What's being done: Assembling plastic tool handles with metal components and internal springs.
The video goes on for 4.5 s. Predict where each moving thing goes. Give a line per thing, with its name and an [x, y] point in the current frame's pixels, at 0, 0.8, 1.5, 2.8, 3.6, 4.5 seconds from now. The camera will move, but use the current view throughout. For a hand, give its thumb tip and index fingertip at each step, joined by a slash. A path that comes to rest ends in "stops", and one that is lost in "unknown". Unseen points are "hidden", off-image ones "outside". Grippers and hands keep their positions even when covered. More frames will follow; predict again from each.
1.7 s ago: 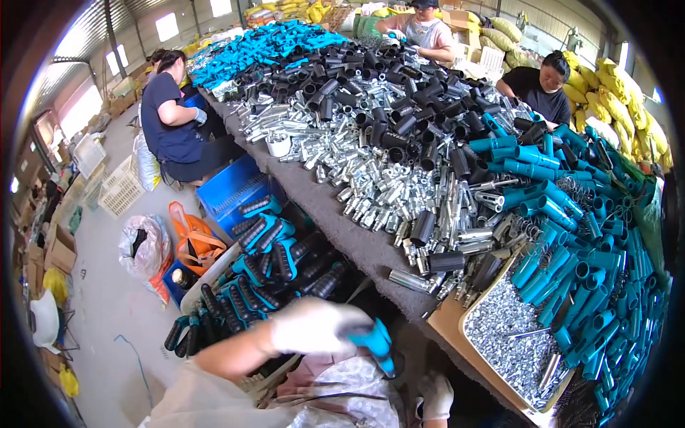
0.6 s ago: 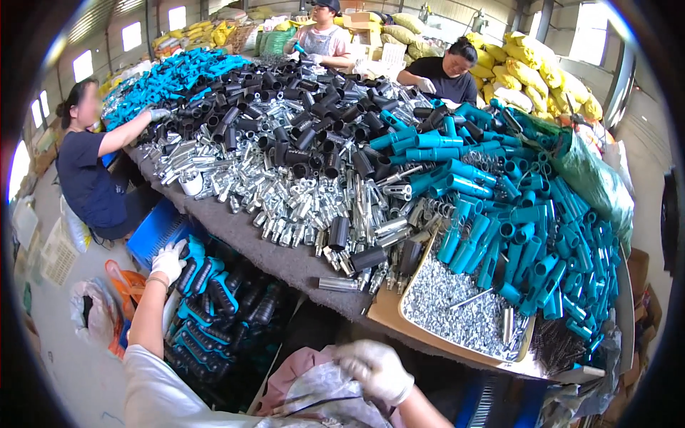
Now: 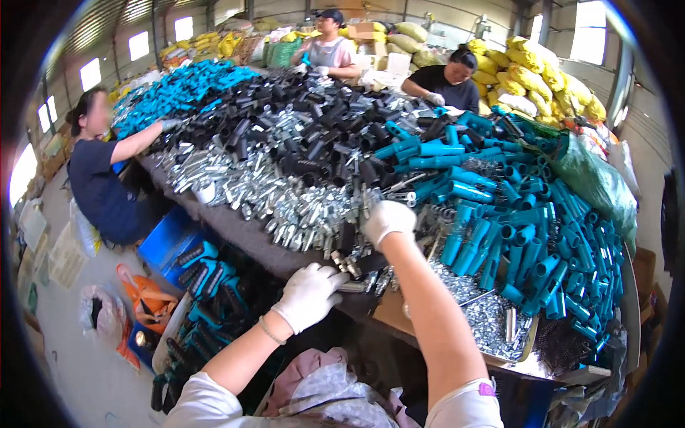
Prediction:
slotted steel barrel: [351, 287] [335, 317] [318, 323] [362, 355] [348, 401] [369, 402]
steel inner cylinder: hidden hidden [388, 192] [395, 373] hidden hidden
left hand: [339, 296]/[343, 280] [341, 323]/[328, 308] [334, 339]/[326, 317] [346, 344]/[348, 322] [358, 412]/[363, 398] [362, 410]/[363, 397]
right hand: [376, 217]/[379, 220] [356, 316]/[360, 306] [390, 199]/[387, 191] [399, 376]/[400, 365] [378, 405]/[379, 394] [492, 408]/[492, 403]

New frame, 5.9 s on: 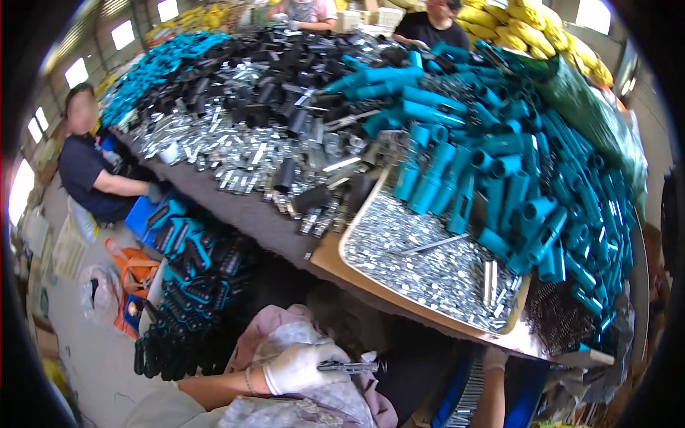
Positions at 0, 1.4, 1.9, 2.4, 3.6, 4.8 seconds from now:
slotted steel barrel: [340, 367] [274, 323] [275, 354] [284, 375] [301, 362] [303, 352]
steel inner cylinder: [364, 368] [292, 312] [301, 355] [307, 379] [323, 360] [327, 348]
silver coil spring: [380, 367] [304, 304] [316, 354] [322, 381] hidden hidden
thin steel firing pin: hidden [309, 362] [360, 359] [335, 381] hidden hidden
left hand: [341, 378]/[339, 360] [269, 338]/[269, 321] [274, 365]/[271, 347] [285, 388]/[293, 371] [299, 372]/[302, 355] [305, 365]/[307, 343]
right hand: [482, 332]/[488, 321] [303, 371]/[303, 360] [382, 365]/[380, 363] [320, 386]/[330, 371] [364, 366]/[355, 354] [421, 358]/[422, 340]

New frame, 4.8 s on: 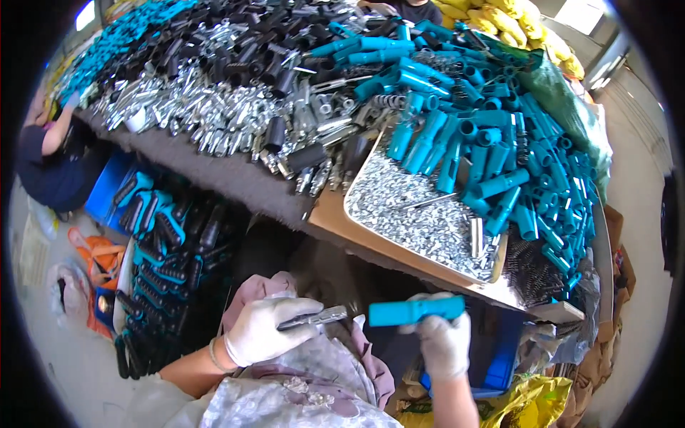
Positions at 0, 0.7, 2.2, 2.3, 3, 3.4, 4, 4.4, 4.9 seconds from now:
slotted steel barrel: [311, 319] [298, 355] hidden hidden hidden hidden hidden hidden hidden
slotted teal plastic tube: [415, 310] [334, 356] [337, 332] [330, 328] [307, 327] [313, 346] [341, 344] [335, 338] [316, 330]
left hand: [314, 333]/[315, 310] [310, 374]/[322, 345] [322, 346]/[332, 323] [319, 344]/[327, 317] [316, 339]/[320, 313] [316, 358]/[318, 337] [320, 348]/[335, 334] [319, 344]/[330, 319] [314, 338]/[323, 293]
right hand: [433, 314]/[429, 298] [341, 365]/[338, 350] [470, 213]/[470, 215] [468, 213]/[470, 213] [325, 338]/[324, 329] [325, 353]/[332, 336] [414, 227]/[420, 223] [410, 267]/[407, 264] [325, 344]/[326, 314]

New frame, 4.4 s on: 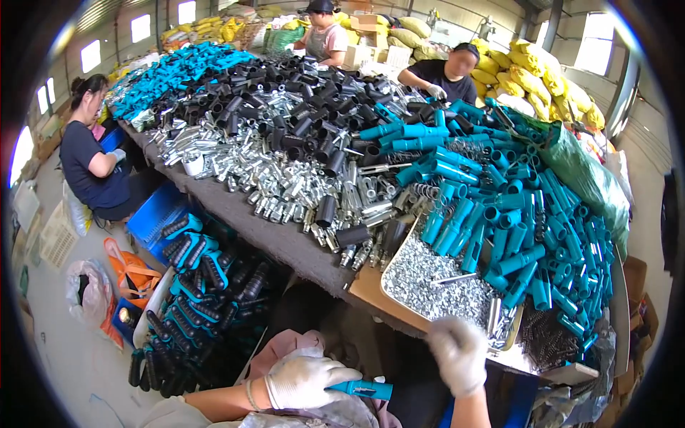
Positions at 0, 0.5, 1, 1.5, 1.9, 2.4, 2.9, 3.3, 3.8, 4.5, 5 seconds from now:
slotted steel barrel: hidden hidden hidden hidden hidden hidden hidden [260, 326] [323, 391] hidden hidden
slotted teal plastic tube: [361, 389] [345, 381] [366, 374] [356, 356] [335, 335] [286, 298] [266, 263] [275, 280] [350, 375] [378, 386] [382, 389]
small steel insert: hidden hidden [371, 377] [355, 353] [333, 331] [281, 297] hidden hidden hidden hidden hidden
black plastic sleeve: hidden hidden hidden hidden hidden hidden [334, 152] [308, 243] [372, 359] [380, 386] [388, 389]
dark coil spring: hidden hidden hidden hidden hidden hidden hidden hidden hidden [520, 352] [413, 395]
left hand: [346, 393]/[359, 373] [341, 387]/[358, 351] [349, 388]/[359, 369] [346, 366]/[354, 355] [324, 351]/[334, 339] [274, 312]/[287, 295] [248, 269]/[275, 264] [263, 288]/[280, 283] [350, 367]/[358, 362] [369, 403]/[385, 380] [373, 406]/[388, 379]
right hand: [436, 335]/[434, 331] [351, 394]/[357, 369] [441, 317]/[443, 314] [426, 335]/[432, 340] [339, 344]/[342, 343] [282, 297]/[292, 285] [329, 165]/[341, 153] [327, 252]/[327, 225] [371, 377]/[392, 334] [501, 356]/[506, 345] [414, 387]/[415, 377]

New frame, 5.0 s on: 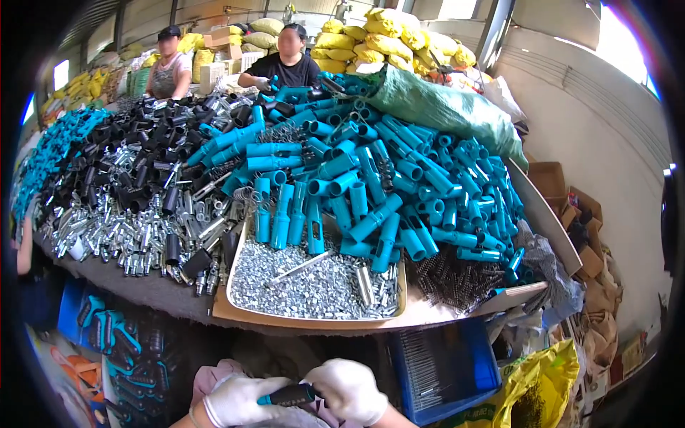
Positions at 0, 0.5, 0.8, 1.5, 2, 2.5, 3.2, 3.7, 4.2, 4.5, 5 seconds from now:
slotted teal plastic tube: [285, 397] [250, 369] [232, 342] [204, 322] [254, 386] [249, 396] [240, 410] [235, 424] [238, 392] [243, 407] [238, 413]
black plastic sleeve: [291, 395] [251, 368] [235, 355] [201, 325] [257, 384] [252, 393] [245, 409] [243, 424] [241, 392] [248, 405] [241, 412]
dark coil spring: [317, 393] [278, 352] [278, 355] [278, 362] [278, 367] [277, 376] hidden hidden hidden hidden hidden
teal pistol grip with black pad: hidden hidden [334, 93] [332, 73] [287, 309] [312, 336] [316, 387] [301, 383] [294, 401] [304, 391] [282, 404]
left hand: [289, 415]/[290, 384] [261, 390]/[255, 352] [229, 368]/[227, 335] [202, 333]/[212, 314] [267, 408]/[255, 372] [270, 411]/[257, 378] outside/[246, 392] outside/[248, 420] [229, 404]/[227, 380] [234, 410]/[238, 390] [226, 406]/[226, 393]
right hand: [313, 385]/[308, 375] [315, 160]/[317, 153] [342, 94]/[339, 95] [338, 78]/[343, 60] [310, 356]/[283, 333] [301, 382]/[289, 342] outside/[282, 366] [290, 421]/outside [284, 385]/[271, 367] [310, 356]/[294, 341] [268, 367]/[256, 347]

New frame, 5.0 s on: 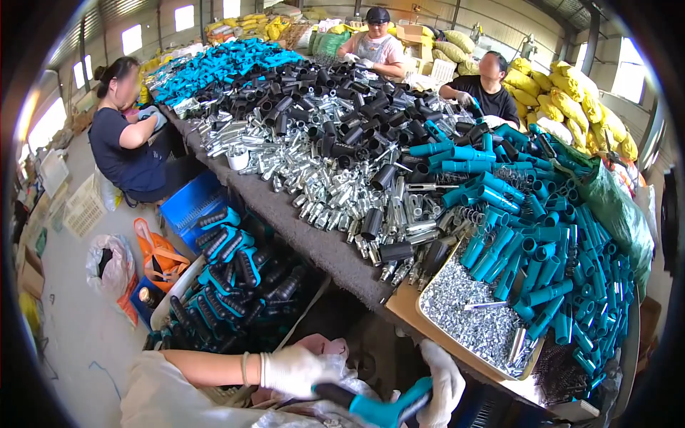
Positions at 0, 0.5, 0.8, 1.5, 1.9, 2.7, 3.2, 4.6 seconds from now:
slotted teal plastic tube: [333, 393] [333, 401] [343, 391] [370, 379] [371, 384] hidden hidden hidden
small steel nozzle: hidden hidden hidden [277, 178] [283, 192] hidden hidden hidden
left hand: [326, 382]/[336, 371] [338, 385]/[348, 374] [331, 378]/[333, 371] [283, 193]/[276, 186] [285, 216]/[284, 208] [367, 391]/[377, 381] [365, 390]/[385, 375] [354, 404]/[385, 377]
right hand: [432, 379]/[424, 357] [430, 381]/[414, 368] [408, 369]/[404, 367] [359, 384]/[358, 375] [359, 388]/[368, 361] [382, 408]/[381, 394] [385, 401]/[387, 388] [510, 375]/[490, 376]

